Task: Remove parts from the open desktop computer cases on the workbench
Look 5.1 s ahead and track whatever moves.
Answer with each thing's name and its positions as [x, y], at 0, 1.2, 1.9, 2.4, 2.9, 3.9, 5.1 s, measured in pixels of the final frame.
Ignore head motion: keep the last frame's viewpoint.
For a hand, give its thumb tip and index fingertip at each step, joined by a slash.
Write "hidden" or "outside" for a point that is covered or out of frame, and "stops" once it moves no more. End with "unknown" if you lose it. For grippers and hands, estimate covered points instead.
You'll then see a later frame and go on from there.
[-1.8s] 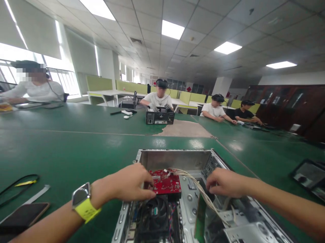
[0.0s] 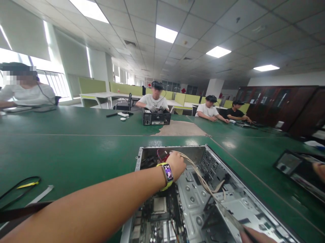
silver open computer case: [196, 201] [196, 201] [189, 183] [174, 193] [182, 197] [182, 197] [163, 168]
red graphics card: [162, 161] [171, 173] [154, 208] stops
green RAM stick: hidden hidden hidden [217, 166] [208, 187] [185, 197] hidden
left hand: [180, 172]/[180, 170] [181, 179]/[184, 176] [163, 153]/[153, 150] [123, 192]/[116, 197] unknown

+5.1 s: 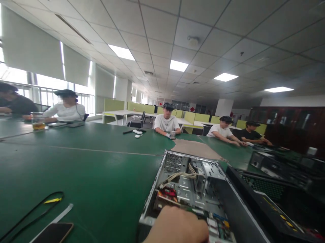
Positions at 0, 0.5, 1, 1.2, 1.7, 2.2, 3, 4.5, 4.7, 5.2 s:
silver open computer case: [196, 199] [192, 144] stops
black computer case with mesh panel: [282, 206] [282, 206] [315, 239] outside [225, 230] stops

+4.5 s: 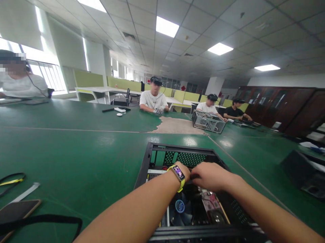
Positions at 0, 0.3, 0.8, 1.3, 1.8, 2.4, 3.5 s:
black computer case with teal fan: [306, 177] [306, 177] [306, 177] [244, 179] [240, 178] [188, 197] [174, 192]
left hand: [183, 188]/[186, 185] [191, 180]/[188, 175] [156, 165]/[146, 177] [214, 172]/[206, 162] [208, 182]/[209, 167] [183, 168]/[180, 166] [168, 182]/[172, 178]

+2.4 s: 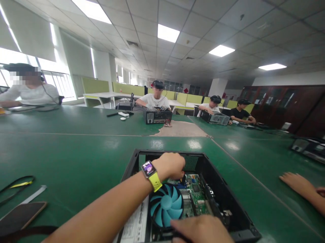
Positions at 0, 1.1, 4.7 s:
black computer case with teal fan: [185, 202] [174, 197] [174, 197]
left hand: [182, 172]/[180, 170] [168, 186]/[173, 182] [168, 204]/[170, 222]

